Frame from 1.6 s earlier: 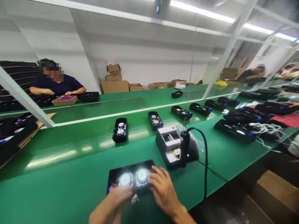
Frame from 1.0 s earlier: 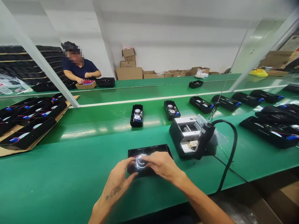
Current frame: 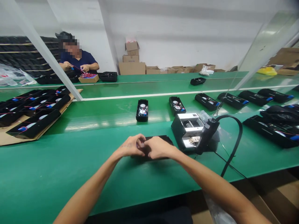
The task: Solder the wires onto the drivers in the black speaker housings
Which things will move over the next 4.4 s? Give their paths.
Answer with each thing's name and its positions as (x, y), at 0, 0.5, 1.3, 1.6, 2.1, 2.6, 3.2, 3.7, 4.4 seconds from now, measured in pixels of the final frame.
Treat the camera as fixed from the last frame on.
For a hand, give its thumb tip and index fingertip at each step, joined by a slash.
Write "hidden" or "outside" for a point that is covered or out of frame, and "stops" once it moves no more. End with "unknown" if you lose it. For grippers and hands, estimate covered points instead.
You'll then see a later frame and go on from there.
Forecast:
black speaker housing with two drivers: (152, 147) (149, 148) (151, 147) (151, 155) (149, 156) (157, 153) (156, 152) (156, 153) (159, 152)
black corded electric screwdriver: (207, 136) (207, 136) (207, 136) (207, 136) (241, 141) (232, 139) (202, 142) (195, 151) (227, 128)
left hand: (143, 157)/(145, 144) (143, 152)/(144, 142) (143, 158)/(146, 150) (139, 163)/(146, 162) (142, 164)/(147, 163) (153, 161)/(155, 162) (152, 161)/(155, 162) (152, 162)/(155, 162) (154, 161)/(157, 161)
right hand: (150, 156)/(146, 153) (148, 151)/(146, 148) (150, 157)/(143, 145) (198, 142)/(213, 134) (215, 135)/(222, 134) (204, 136)/(210, 132) (180, 143)/(184, 138) (172, 149)/(177, 148) (204, 127)/(211, 127)

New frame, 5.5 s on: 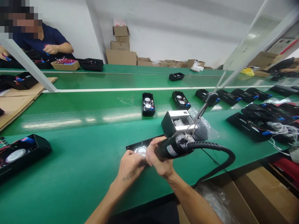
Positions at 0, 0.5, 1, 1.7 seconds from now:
black corded electric screwdriver: (171, 147) (168, 146) (175, 146) (252, 133)
right hand: (147, 150)/(152, 145) (148, 148)/(154, 144) (150, 150)/(156, 145) (220, 122)/(230, 120)

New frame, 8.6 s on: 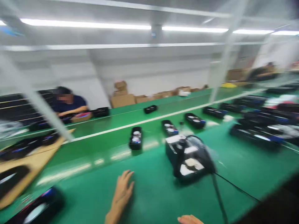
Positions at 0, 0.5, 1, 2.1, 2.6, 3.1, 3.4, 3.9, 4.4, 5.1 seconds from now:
black speaker housing with two drivers: (36, 209) (93, 201) (141, 195) (149, 197) (137, 195) (149, 193) (150, 192) (150, 195) (151, 195) (148, 183)

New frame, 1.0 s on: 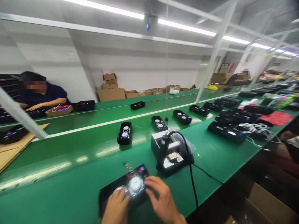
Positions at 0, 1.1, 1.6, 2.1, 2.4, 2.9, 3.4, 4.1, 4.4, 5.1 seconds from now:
black speaker housing with two drivers: (125, 191) (133, 193) (121, 192) (134, 188) (135, 187) (135, 190) (135, 190) (133, 179) stops
left hand: (125, 201)/(129, 198) (120, 184)/(122, 174) (115, 221)/(114, 204) outside (119, 195)/(121, 187) (125, 202)/(127, 197) (135, 220)/(132, 201) (127, 190)/(121, 186) (126, 188)/(121, 181) (126, 189)/(122, 182)
right hand: (146, 192)/(142, 186) (146, 182)/(141, 182) (133, 198)/(133, 189) (151, 188)/(150, 190) (137, 214)/(140, 209) (135, 186)/(136, 185) (143, 198)/(137, 205) (132, 187)/(128, 183) (130, 186)/(128, 179) (130, 188)/(127, 181)

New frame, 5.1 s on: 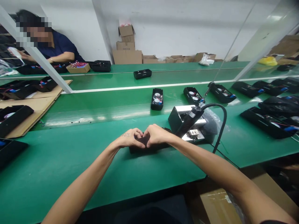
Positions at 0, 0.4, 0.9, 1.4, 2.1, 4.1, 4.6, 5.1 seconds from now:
black corded electric screwdriver: (189, 121) (189, 121) (189, 121) (189, 121) (216, 135) (206, 136) (222, 136) (239, 136)
left hand: (144, 147)/(140, 141) (144, 146)/(140, 141) (142, 156)/(147, 150) (144, 156)/(147, 157) (147, 157)/(148, 155) (150, 153)/(151, 155) stops
right hand: (148, 147)/(145, 142) (148, 147)/(146, 143) (152, 156)/(147, 154) (185, 131)/(192, 123) (202, 132)/(206, 130) (181, 136)/(185, 133) unknown

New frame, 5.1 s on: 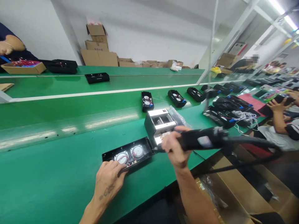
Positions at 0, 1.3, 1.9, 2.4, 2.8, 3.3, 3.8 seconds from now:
black corded electric screwdriver: (195, 140) (140, 149) (152, 146) (198, 126) (191, 134) hidden hidden
right hand: (168, 136)/(175, 129) (117, 156)/(123, 148) (125, 153)/(131, 146) (179, 121)/(186, 121) (165, 134)/(172, 129) unknown

